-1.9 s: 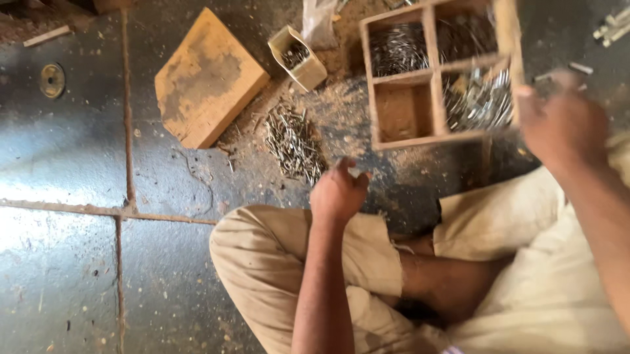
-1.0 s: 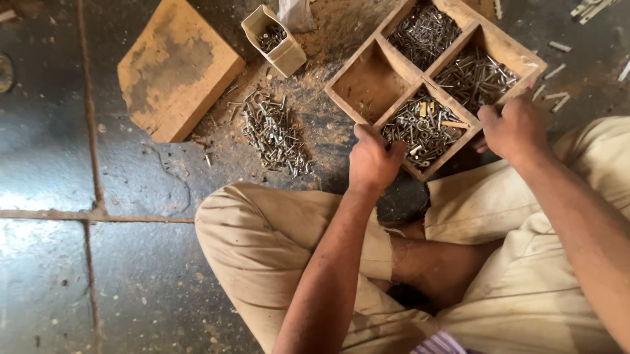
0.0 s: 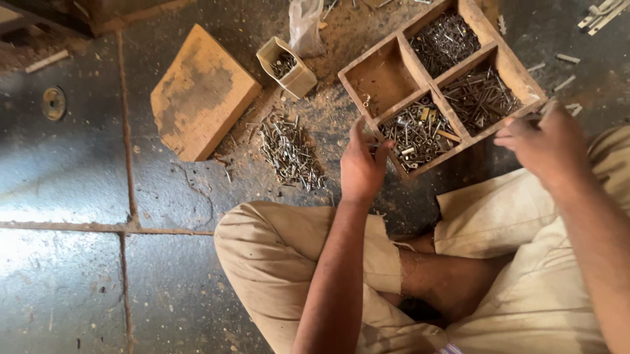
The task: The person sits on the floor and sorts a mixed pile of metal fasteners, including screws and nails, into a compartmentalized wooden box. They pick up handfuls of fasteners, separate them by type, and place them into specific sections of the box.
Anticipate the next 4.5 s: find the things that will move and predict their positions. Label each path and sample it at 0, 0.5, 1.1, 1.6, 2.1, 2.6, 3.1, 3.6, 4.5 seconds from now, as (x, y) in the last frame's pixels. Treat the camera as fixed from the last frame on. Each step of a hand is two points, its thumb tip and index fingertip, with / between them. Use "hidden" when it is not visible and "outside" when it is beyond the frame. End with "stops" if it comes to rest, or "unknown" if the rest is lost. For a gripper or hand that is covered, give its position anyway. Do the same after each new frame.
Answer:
wooden four-compartment box: (434, 87) (429, 70) stops
small brass hinge: (428, 115) hidden hidden hidden hidden hidden hidden hidden (427, 189)
left hand: (389, 143)/(363, 119) (458, 119)/(441, 90) (462, 101)/(436, 72) (451, 104)/(429, 77) (441, 110)/(421, 86) (431, 126)/(422, 89) (428, 133)/(426, 105) (441, 136)/(443, 116) (431, 195)/(425, 181)
right hand: (508, 116)/(514, 106) (565, 105)/(566, 88) outside outside outside outside outside (505, 106)/(509, 103) (426, 127)/(420, 104)

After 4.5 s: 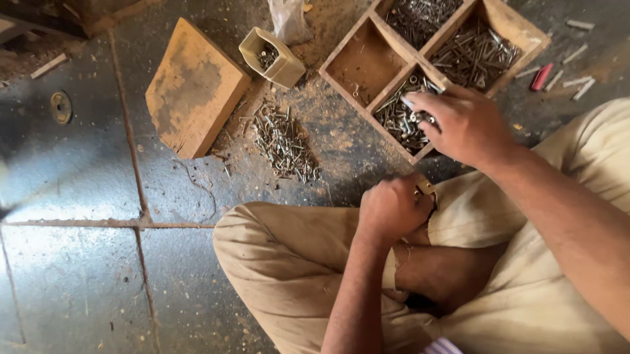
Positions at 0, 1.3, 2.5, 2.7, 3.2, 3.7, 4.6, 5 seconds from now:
small brass hinge: (425, 187) hidden (323, 147) stops
left hand: (428, 196)/(422, 180) (355, 153)/(346, 136) (427, 112)/(422, 92) (448, 96)/(424, 69) (415, 118)/(419, 106) (402, 129)/(389, 117) (430, 135)/(439, 86) (432, 126)/(435, 89)
right hand: (419, 124)/(410, 101) (493, 86)/(493, 75) (537, 54)/(528, 57) (578, 44)/(566, 50) (608, 37)/(585, 49) (592, 20)/(579, 36) (555, 30)/(565, 19) (560, 31)/(568, 20)

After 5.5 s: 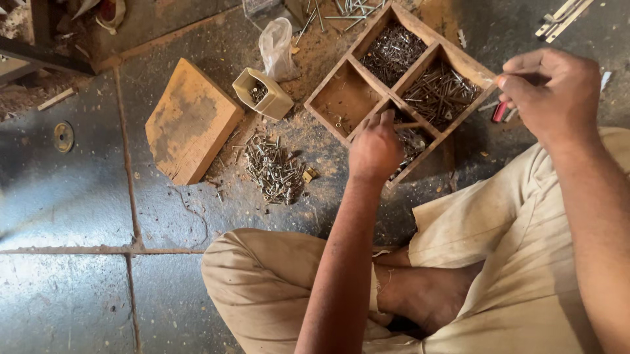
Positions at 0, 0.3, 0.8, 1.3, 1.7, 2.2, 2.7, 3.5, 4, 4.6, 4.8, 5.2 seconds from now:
wooden four-compartment box: (391, 93) (391, 93) (391, 93) (391, 93) (391, 93) (391, 93) (391, 93) (391, 93) (391, 93) (391, 93) (391, 93) (404, 95)
left hand: (400, 142)/(394, 111) (406, 162)/(409, 123) (397, 171)/(403, 130) (400, 144)/(401, 138) (398, 164)/(399, 152) (391, 165)/(387, 140) (396, 159)/(395, 144) (397, 160)/(407, 146) (400, 163)/(406, 148) (397, 158)/(407, 141) (396, 155)/(407, 137) (410, 144)/(427, 123)
right hand: (506, 79)/(508, 71) (509, 79)/(512, 72) (506, 80)/(510, 74) (501, 84)/(505, 77) (504, 81)/(510, 74) (504, 78)/(510, 71) (503, 80)/(507, 74) (523, 79)/(526, 74) (515, 84)/(516, 78) (509, 80)/(513, 75) (503, 79)/(506, 71) (493, 71)/(501, 65)

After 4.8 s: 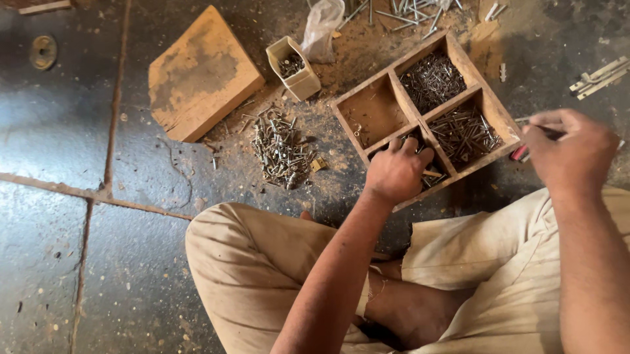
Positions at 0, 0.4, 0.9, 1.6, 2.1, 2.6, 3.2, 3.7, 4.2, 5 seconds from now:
wooden four-compartment box: (422, 119) (430, 116) (460, 97) (464, 104) stops
handful of mixed screws and nails: hidden hidden hidden (443, 124) (397, 172) (434, 214) (448, 230) (459, 243) (457, 236) (410, 233)
left hand: (413, 174)/(427, 159) (428, 165)/(448, 149) (445, 155)/(464, 137) (446, 133)/(446, 124) (404, 177)/(390, 156) (446, 224)/(440, 213) (486, 275)/(499, 245) (495, 264)/(493, 210) (371, 197)/(409, 167) (378, 199)/(420, 184)
right hand: (531, 128)/(536, 121) (518, 118)/(525, 114) (546, 109)/(565, 100) (490, 149)/(485, 116) (551, 135)/(559, 127) (497, 200)/(449, 193) (496, 202)/(451, 187) (462, 215)/(439, 197) (484, 209)/(454, 198) (432, 248)/(404, 216)

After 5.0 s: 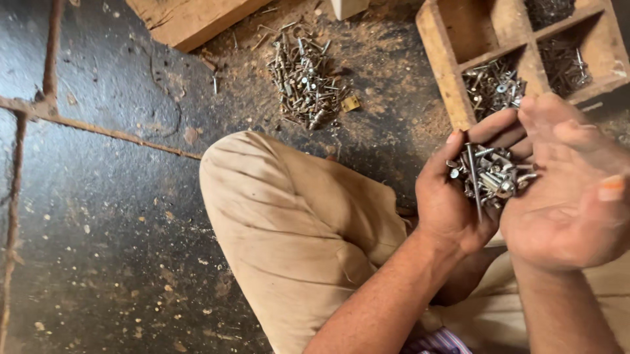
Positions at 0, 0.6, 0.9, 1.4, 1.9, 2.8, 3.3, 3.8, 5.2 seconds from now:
handful of mixed screws and nails: (491, 174) (452, 157) (447, 146) (446, 148) (459, 147) (454, 143) (455, 146) (449, 143) (397, 139)
left hand: (456, 133)/(513, 118) (416, 127)/(462, 112) (411, 119)/(453, 106) (415, 118)/(463, 85) (430, 114)/(487, 92) (425, 113)/(480, 77) (432, 118)/(484, 85) (422, 122)/(466, 92) (345, 120)/(402, 83)
right hand: (615, 177)/(561, 140) (460, 201)/(490, 151) (511, 190)/(530, 165) (512, 153)/(532, 123) (494, 127)/(513, 106) (555, 155)/(557, 128) (515, 134)/(527, 125) (479, 149)/(505, 109) (467, 137)/(463, 122)

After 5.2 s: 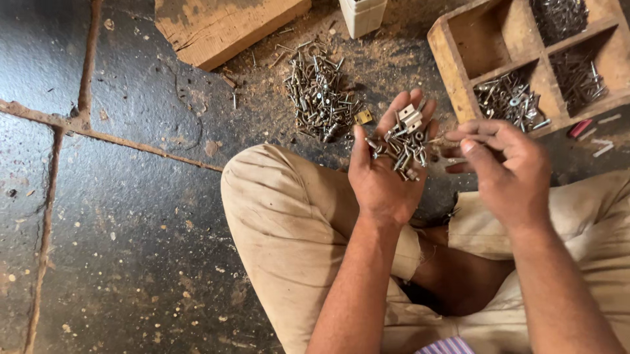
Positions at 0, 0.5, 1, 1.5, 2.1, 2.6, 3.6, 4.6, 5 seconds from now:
handful of mixed screws and nails: (402, 145) (407, 142) (403, 130) stops
left hand: (353, 125)/(407, 93) (383, 123)/(415, 90) (397, 125)/(384, 103) (474, 84)/(468, 86) (470, 97)/(460, 104) (405, 124)/(398, 137) (517, 121)/(518, 105) (538, 94)/(517, 81) (551, 124)/(533, 87)
right hand: (467, 144)/(464, 129) (575, 133)/(576, 127) (611, 139)/(609, 136) outside (628, 130)/(627, 126) outside (615, 123)/(612, 121) outside outside

